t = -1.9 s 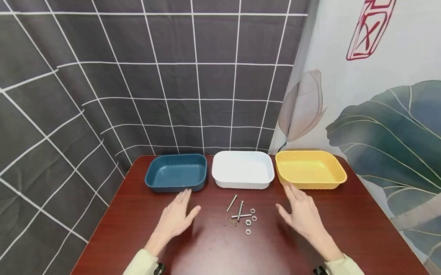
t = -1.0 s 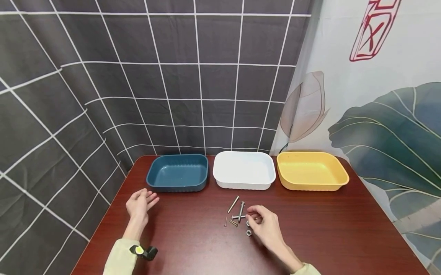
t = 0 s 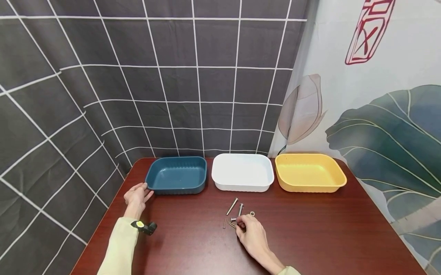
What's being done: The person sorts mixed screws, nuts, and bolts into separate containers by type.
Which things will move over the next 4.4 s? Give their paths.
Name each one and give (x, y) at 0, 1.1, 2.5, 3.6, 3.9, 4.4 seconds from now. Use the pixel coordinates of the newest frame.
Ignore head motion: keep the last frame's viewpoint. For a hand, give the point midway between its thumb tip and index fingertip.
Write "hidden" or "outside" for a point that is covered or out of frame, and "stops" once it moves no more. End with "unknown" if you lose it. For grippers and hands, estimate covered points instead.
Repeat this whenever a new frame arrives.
small brass screw: (232, 225) (230, 226) (223, 209) (190, 179) (188, 178) hidden
right hand: (239, 226) (235, 230) (230, 215) (196, 181) (194, 181) (192, 179)

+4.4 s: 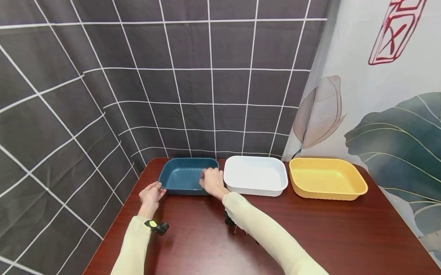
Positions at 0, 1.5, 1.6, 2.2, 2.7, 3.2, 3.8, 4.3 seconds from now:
small brass screw: hidden (243, 228) (243, 228) (243, 228) (243, 228) (242, 227) (238, 220) (228, 199)
right hand: (204, 180) (248, 227) (247, 228) (247, 231) (245, 231) (245, 232) (242, 224) (232, 202)

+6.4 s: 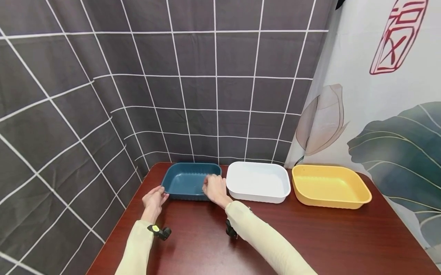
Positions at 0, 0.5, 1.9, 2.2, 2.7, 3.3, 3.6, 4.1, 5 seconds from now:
small thin dark screw: (237, 234) (237, 234) (237, 234) (237, 234) (238, 235) (228, 218) (222, 210) (216, 201) (205, 188)
right hand: (207, 186) (218, 191) (241, 234) (240, 237) (240, 242) (230, 220) (225, 212) (219, 203) (207, 189)

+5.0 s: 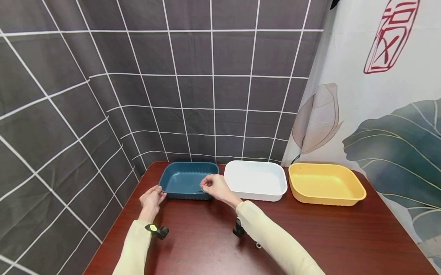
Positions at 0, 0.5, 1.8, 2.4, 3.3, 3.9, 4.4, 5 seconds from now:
left hand: (162, 187) (162, 187) (161, 189) (188, 191) (229, 191) (230, 189) stops
right hand: (204, 187) (199, 186) (244, 177) (268, 195) (269, 219) (262, 229) (259, 232) (258, 233)

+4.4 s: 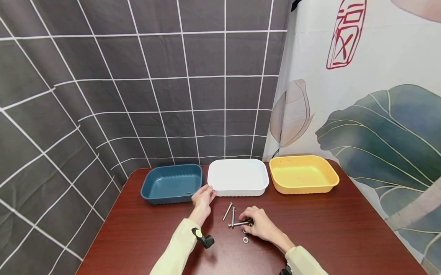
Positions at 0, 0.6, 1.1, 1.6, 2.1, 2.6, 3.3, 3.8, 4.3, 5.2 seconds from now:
long silver hex bolt: (238, 224) (238, 224) (238, 224) (238, 224) (239, 225) (239, 220) (241, 191) (240, 180) (238, 179) (236, 187)
right hand: (244, 226) (243, 227) (240, 227) (241, 227) (243, 228) (244, 223) (246, 193) (245, 182) stops

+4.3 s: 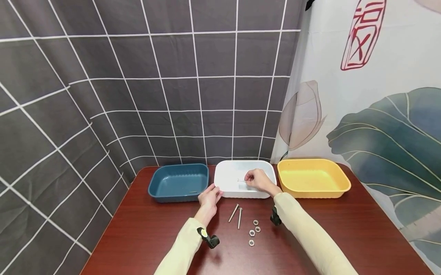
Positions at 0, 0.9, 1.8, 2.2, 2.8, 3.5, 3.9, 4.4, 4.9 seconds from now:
long silver hex bolt: (240, 218) (240, 218) (240, 218) (240, 218) (239, 215) (242, 208) (248, 192) (252, 173) (250, 176)
right hand: (250, 183) (251, 181) (245, 212) (241, 216) (243, 218) (246, 211) (252, 194) (256, 175) (254, 178)

